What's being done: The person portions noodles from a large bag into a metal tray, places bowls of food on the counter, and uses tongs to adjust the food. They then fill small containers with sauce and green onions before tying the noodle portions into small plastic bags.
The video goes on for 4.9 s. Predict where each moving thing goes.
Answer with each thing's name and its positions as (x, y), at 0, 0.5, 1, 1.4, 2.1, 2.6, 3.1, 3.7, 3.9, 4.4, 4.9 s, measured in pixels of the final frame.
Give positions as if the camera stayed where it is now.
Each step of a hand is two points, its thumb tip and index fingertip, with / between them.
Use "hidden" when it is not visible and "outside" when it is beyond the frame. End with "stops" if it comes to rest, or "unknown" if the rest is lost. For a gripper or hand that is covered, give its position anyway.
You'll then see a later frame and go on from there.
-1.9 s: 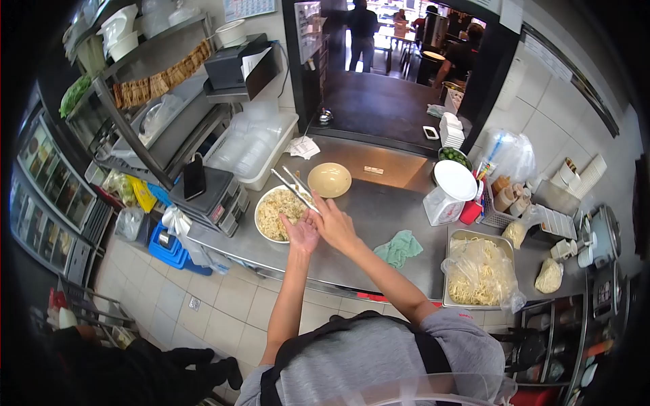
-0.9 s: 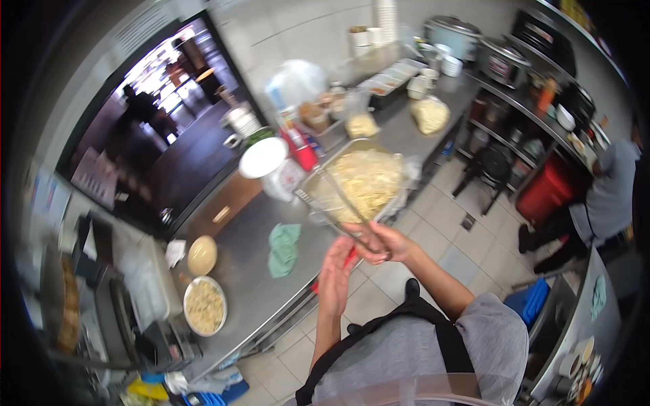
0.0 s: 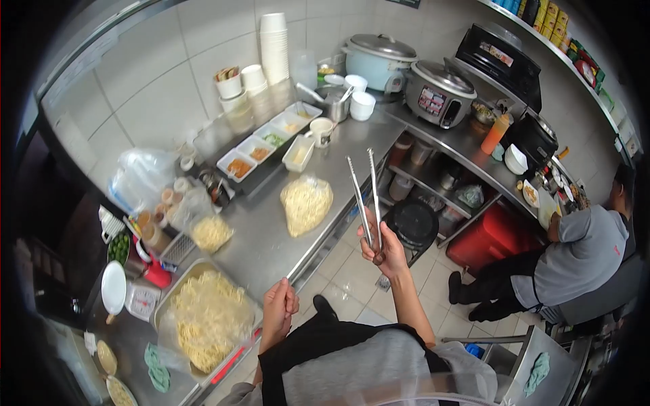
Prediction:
metal tongs: (367, 203) (356, 86) (321, 95) (314, 92) stops
small clear lidded cup (green onions): hidden hidden hidden hidden (184, 117) (247, 187) (265, 169) (249, 147) (256, 145) (261, 138) (260, 136)
left hand: (282, 279)/(289, 298) (271, 202)/(279, 212) (271, 183)/(283, 188) (266, 202)/(280, 204) (253, 232)/(266, 232) (258, 189)/(244, 189) (272, 170)/(259, 167) (259, 147)/(244, 141) (264, 146)/(250, 141) (268, 145)/(255, 140) (266, 141)/(254, 133)
right hand: (384, 223)/(364, 212) (369, 96)/(368, 88) (317, 85)/(315, 86) (205, 112)/(200, 114) (183, 128)/(178, 118) (251, 187)/(243, 182) (276, 136)/(275, 135) (275, 139)/(274, 141) (276, 137)/(276, 140) (273, 124)/(271, 125) (278, 140)/(278, 141)

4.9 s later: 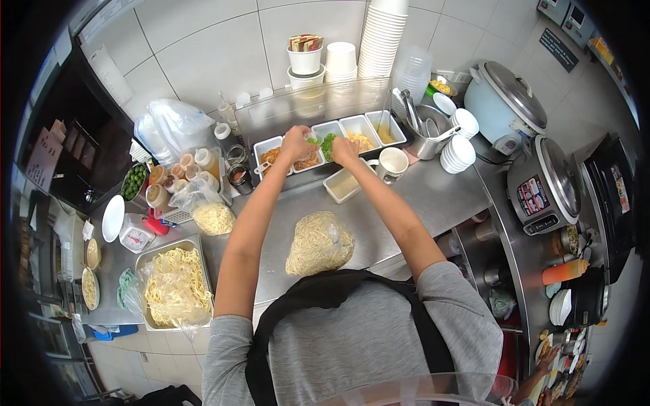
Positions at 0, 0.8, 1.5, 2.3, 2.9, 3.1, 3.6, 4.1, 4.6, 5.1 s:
small clear lidded cup (green onions): (313, 139) (316, 139) (316, 141) (312, 153) (284, 189) (274, 207) (273, 216) (275, 217) (273, 226) (275, 224)
small clear plastic spoon: (331, 145) (326, 124) (334, 145) (337, 152) (330, 152) stops
left hand: (317, 150)/(308, 131) (321, 149)/(310, 132) (319, 151)/(309, 134) (317, 166)/(309, 148) (244, 192)/(253, 188) (254, 212)/(271, 213) (268, 216)/(272, 218) (270, 219)/(273, 221) (271, 224)/(264, 222) (260, 233)/(251, 226)
right hand: (336, 151)/(336, 151) (338, 130)/(336, 130) (344, 143)/(344, 143) (344, 147)/(342, 144) (294, 182)/(291, 192) (282, 198)/(280, 206) (274, 207)/(271, 210) (274, 220)/(270, 211) (251, 134)/(254, 118) (262, 99)/(266, 84)

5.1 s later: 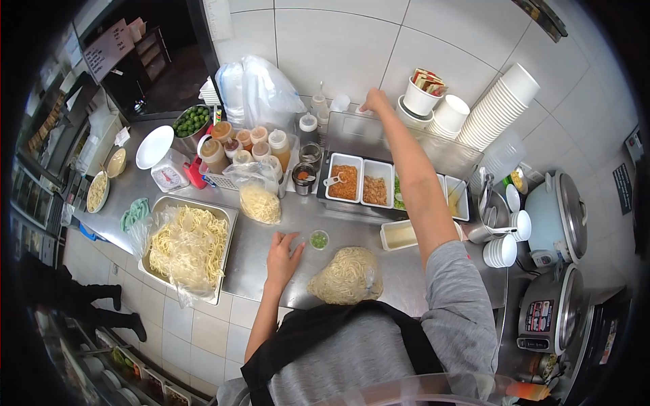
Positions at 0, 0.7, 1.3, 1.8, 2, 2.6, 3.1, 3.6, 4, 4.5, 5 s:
small clear lidded cup (dark sauce): (364, 108) (265, 190) (251, 262) (249, 250) (255, 219) (258, 203) (259, 205) (263, 203) (274, 196) (274, 167) (263, 227)
clear squeeze bottle of dark sauce: (320, 107) (320, 107) (320, 105) (325, 61) (317, 84) (303, 169) (299, 163) (303, 164) (318, 162) (308, 129) (319, 93)
left hand: (304, 246)/(297, 235) (278, 200)/(267, 184) (264, 265)/(252, 259) (263, 256)/(242, 236) (271, 230)/(251, 204) (267, 210)/(248, 188) (268, 208)/(249, 190) (274, 208)/(253, 188) (282, 205)/(263, 184) (285, 184)/(263, 154) (274, 241)/(254, 215)
right hand: (361, 111)/(370, 98) (279, 186)/(283, 174) (311, 110)/(322, 95) (324, 60)/(332, 45) (307, 81)/(316, 58) (293, 176)/(279, 171) (288, 175)/(279, 170) (292, 175)/(284, 171) (308, 171)/(294, 165) (301, 139)/(301, 108) (310, 92)/(315, 71)

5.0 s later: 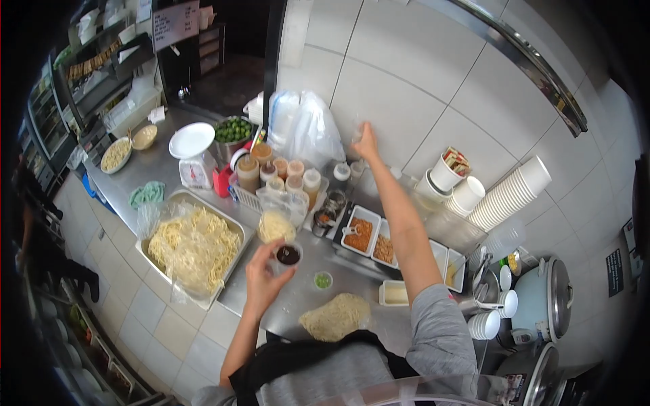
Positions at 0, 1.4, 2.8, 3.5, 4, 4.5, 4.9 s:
small clear lidded cup (green onions): (323, 280) (323, 280) (323, 280) (317, 278) (284, 288) (312, 272) (314, 271)
small clear lidded cup (dark sauce): (287, 255) (313, 288) (293, 296) (289, 290) (279, 292) hidden hidden
clear squeeze bottle of dark sauce: (360, 147) (355, 161) stops
left hand: (294, 270)/(283, 241) (275, 277)/(287, 276) (291, 294)/(289, 294) (288, 286)/(284, 280) (277, 282)/(280, 280) (278, 108)/(281, 103) (289, 71)/(290, 70)
right hand: (351, 143)/(361, 125) (327, 285)/(320, 289) (292, 303)/(291, 294) (309, 285)/(311, 275) (288, 294)/(285, 283) (310, 283)/(311, 266) (337, 303)/(343, 287)

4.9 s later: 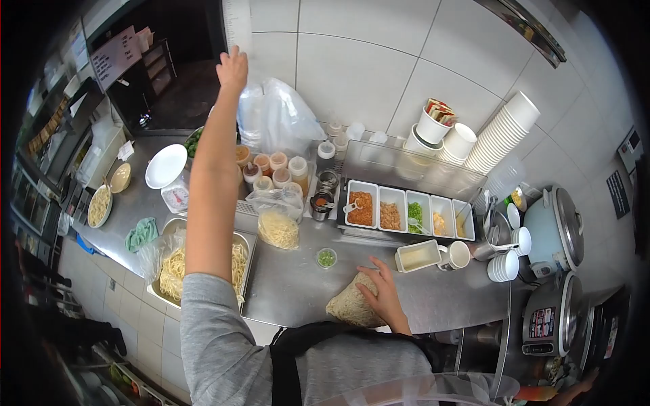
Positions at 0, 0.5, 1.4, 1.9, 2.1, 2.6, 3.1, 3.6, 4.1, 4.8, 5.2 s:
small clear lidded cup (green onions): (326, 258) (326, 258) (326, 258) (326, 258) (326, 258) (326, 258) (326, 258) (326, 258) (310, 267) (273, 318) (277, 313)
small clear plastic bag: hidden hidden (261, 274) (326, 323) (328, 324) (333, 330) (322, 337) (320, 329) (278, 317) (273, 319) (278, 312)
left hand: (243, 64)/(244, 63) (247, 67)/(246, 67) (283, 286)/(232, 260) (319, 322)/(315, 311) (310, 318)/(311, 323) (314, 322)/(319, 334) (282, 340)/(292, 352) (300, 328)/(297, 336) (267, 325)/(258, 310) (278, 328)/(262, 304) (262, 340)/(248, 313)
right hand: (358, 286)/(360, 269) (357, 289)/(358, 270) (322, 315)/(306, 288) (336, 320)/(339, 312) (344, 328)/(351, 326) (360, 318)/(340, 324) (360, 325)/(351, 335) (345, 322)/(344, 318) (313, 279)/(309, 268) (282, 319)/(273, 317) (279, 309)/(276, 313)

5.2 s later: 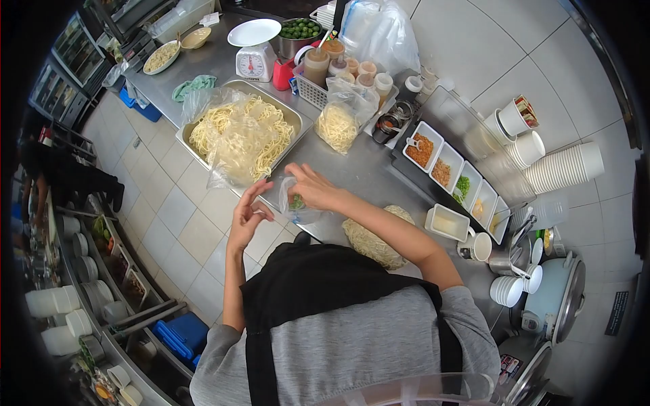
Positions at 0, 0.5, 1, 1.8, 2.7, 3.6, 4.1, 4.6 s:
small clear plastic bag: (299, 201) (300, 190) (292, 182) (294, 183) (290, 188) (299, 186) (300, 191) (298, 199)
left hand: (268, 220)/(270, 185) (302, 206)/(295, 190) (304, 209)/(297, 190) (310, 209)/(301, 189) (309, 198)/(302, 184) (310, 195)/(307, 187) (307, 200)/(305, 194) (301, 208)/(301, 201)
right hand: (301, 198)/(296, 200) (296, 173)/(292, 172) (292, 202)/(291, 193) (324, 182)/(322, 161) (282, 198)/(274, 185) (298, 191)/(294, 178) (308, 201)/(306, 178) (319, 205)/(322, 201)

